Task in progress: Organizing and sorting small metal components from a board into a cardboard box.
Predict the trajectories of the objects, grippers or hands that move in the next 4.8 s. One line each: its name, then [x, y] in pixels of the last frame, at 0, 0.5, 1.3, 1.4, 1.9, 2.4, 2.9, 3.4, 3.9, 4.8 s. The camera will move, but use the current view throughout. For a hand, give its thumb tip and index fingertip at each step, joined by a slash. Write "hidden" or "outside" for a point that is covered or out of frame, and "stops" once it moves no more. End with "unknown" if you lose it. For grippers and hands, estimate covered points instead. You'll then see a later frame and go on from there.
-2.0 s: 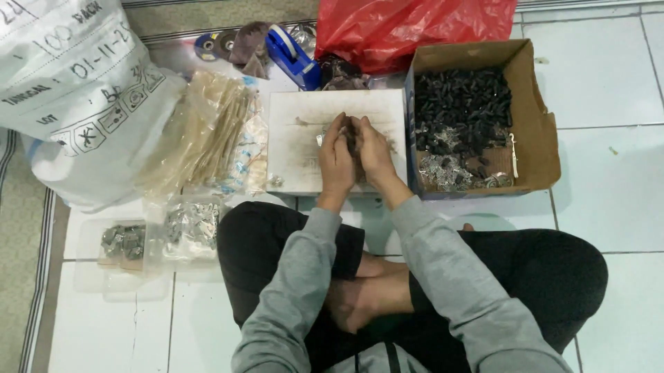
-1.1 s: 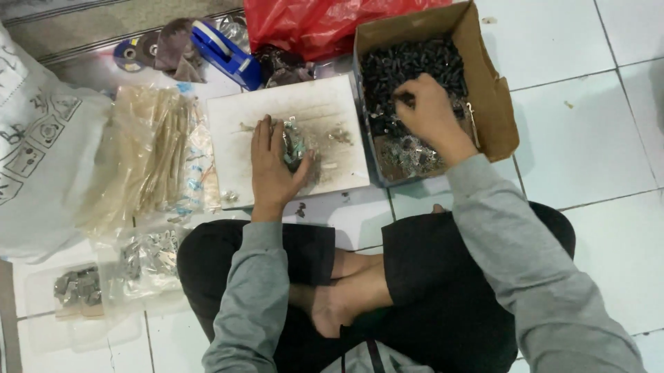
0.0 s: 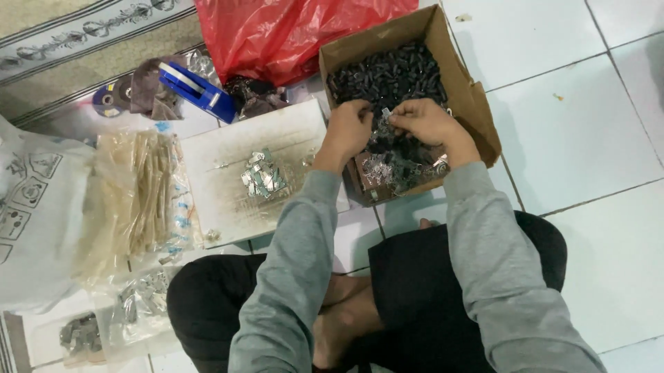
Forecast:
handful of small metal plates: [385, 116] [368, 115] [354, 112] [355, 114] [354, 115] [375, 121] [378, 123] [387, 133] [380, 130] [371, 127]
left hand: [370, 112]/[369, 105] [367, 111]/[364, 113] [343, 102]/[352, 102] [345, 103]/[352, 102] [344, 101]/[353, 102] [372, 117]/[376, 119] [377, 117]/[380, 119] [384, 128]/[383, 129] [379, 123]/[380, 124] [368, 119]/[373, 109]
right hand: [393, 121]/[393, 120] [395, 133]/[395, 124] [353, 137]/[362, 128] [356, 137]/[361, 131] [363, 137]/[370, 126] [396, 131]/[395, 130] [401, 156]/[403, 153] [391, 146]/[398, 148] [397, 166]/[401, 164] [388, 140]/[387, 143]

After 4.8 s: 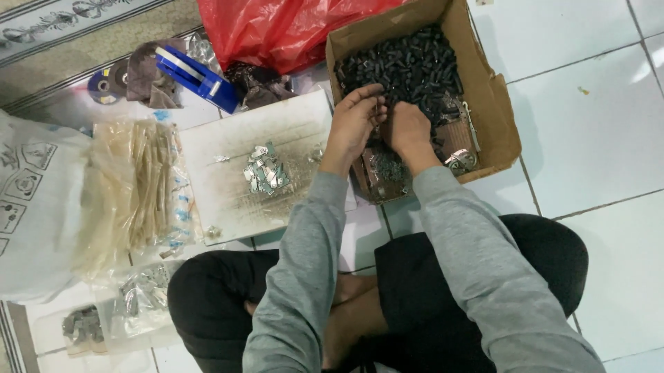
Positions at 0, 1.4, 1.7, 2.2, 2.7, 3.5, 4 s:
left hand: [374, 98]/[381, 87] [376, 100]/[379, 104] [373, 100]/[374, 108] [383, 101]/[383, 107] [373, 96]/[378, 105] stops
right hand: [395, 120]/[394, 124] [407, 119]/[404, 108] [403, 121]/[396, 110] [398, 119]/[392, 106] [393, 109]/[392, 114] [404, 131]/[398, 124] [405, 118]/[389, 89]

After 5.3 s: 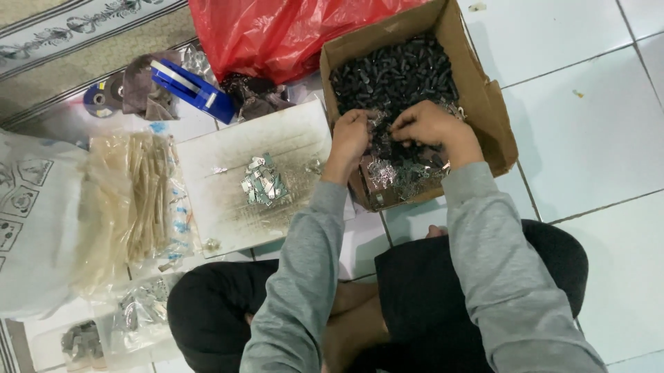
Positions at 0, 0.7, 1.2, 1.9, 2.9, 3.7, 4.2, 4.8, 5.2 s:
pile of small flat metal plates: [264, 181] [264, 181] [264, 181] [264, 181] [264, 181] [264, 181] [229, 174] [233, 169] [243, 157]
handful of small metal plates: [370, 122] hidden hidden [387, 116] [375, 106] [283, 143] hidden hidden hidden
left hand: [362, 117]/[376, 118] [379, 142]/[369, 117] [377, 135]/[379, 132] [373, 117]/[380, 103] [368, 105]/[369, 87] [266, 144]/[269, 122] [240, 190]/[211, 150] [251, 180]/[226, 148] [179, 179]/[167, 168]
right hand: [395, 136]/[397, 131] [406, 122]/[394, 105] [405, 125]/[398, 121] [393, 117]/[397, 112] [379, 107]/[379, 105] [291, 145]/[294, 136] [278, 157]/[260, 130] [271, 163]/[245, 136] [279, 180]/[261, 147]

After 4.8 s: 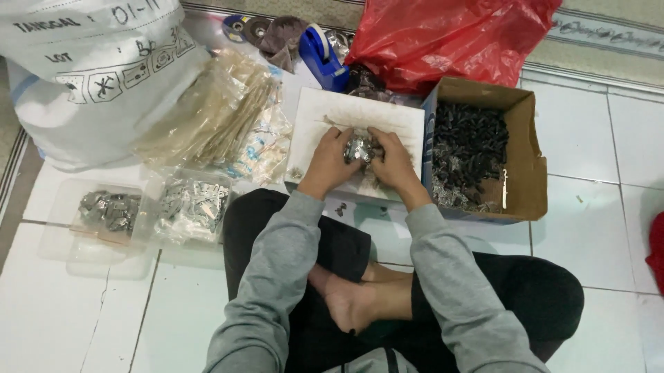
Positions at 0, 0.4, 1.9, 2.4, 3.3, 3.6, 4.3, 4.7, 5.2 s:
small clear zip bag: hidden [289, 131] [377, 168] [375, 185] [379, 173] [381, 171] [396, 181] [396, 183] [347, 155]
left hand: [360, 164]/[352, 132] [295, 136]/[286, 124] [368, 171]/[367, 179] [385, 186]/[377, 180] [377, 184]/[378, 183] [377, 179]/[376, 182] [398, 202]/[405, 165] [404, 199]/[401, 168] [357, 165]/[353, 141]
right hand: [378, 160]/[369, 131] [385, 174]/[386, 142] [393, 172]/[382, 181] [379, 186]/[378, 181] [384, 179]/[377, 183] [391, 178]/[387, 180] [405, 184]/[400, 180] [404, 181]/[405, 174] [395, 166]/[404, 161]

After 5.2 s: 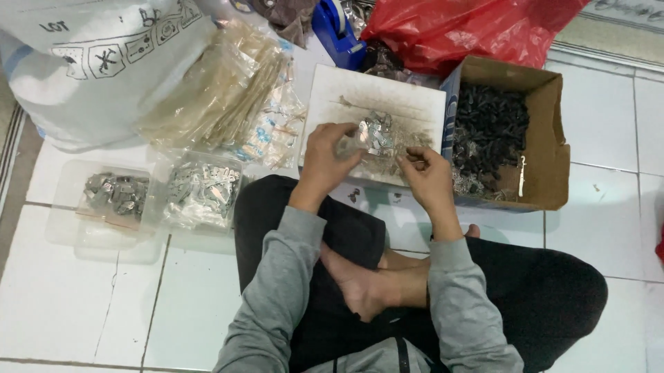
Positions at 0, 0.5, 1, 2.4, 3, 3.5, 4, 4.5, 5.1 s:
small clear zip bag: [351, 144] [345, 139] [347, 138] [365, 141] [335, 126] [343, 129] [356, 132] [357, 136] [347, 128]
left hand: [361, 155]/[357, 128] [354, 147]/[350, 125] [356, 147]/[352, 123] [374, 154]/[365, 126] [350, 126]/[334, 106] [359, 136]/[344, 113] [368, 141]/[358, 116] [371, 145]/[359, 117] [364, 133]/[349, 109]
right hand: [400, 158]/[408, 152] [369, 145]/[377, 129] [390, 132]/[385, 127] [400, 134]/[401, 120] [398, 131]/[401, 118] [363, 138]/[365, 124] [389, 126]/[383, 112] [371, 121]/[378, 104] [391, 126]/[395, 116]

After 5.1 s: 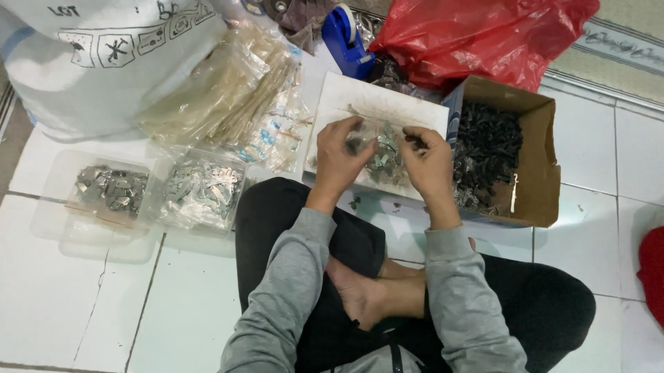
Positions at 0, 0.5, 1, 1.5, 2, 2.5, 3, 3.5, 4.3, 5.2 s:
pile of small flat metal plates: [384, 151] [384, 151] [384, 151] [384, 151] [384, 151] [384, 151] [373, 139] [380, 151] stops
small clear zip bag: [359, 139] [361, 137] [361, 137] [366, 141] [365, 142] [364, 141] [346, 130] [351, 134] [359, 140] [363, 146]
left hand: [376, 145]/[362, 120] [377, 143]/[363, 121] [376, 142]/[363, 119] [380, 149]/[368, 121] [380, 150]/[369, 121] [379, 145]/[369, 119] [364, 131]/[350, 111] [367, 136]/[354, 115] [375, 146]/[362, 123] [378, 154]/[371, 125]
right hand: [402, 141]/[405, 131] [386, 157]/[396, 145] [379, 148]/[393, 136] [406, 143]/[407, 136] [387, 129]/[387, 122] [382, 137]/[382, 129] [372, 142]/[373, 118] [396, 138]/[402, 123] [384, 148]/[385, 133] [385, 141]/[381, 129]

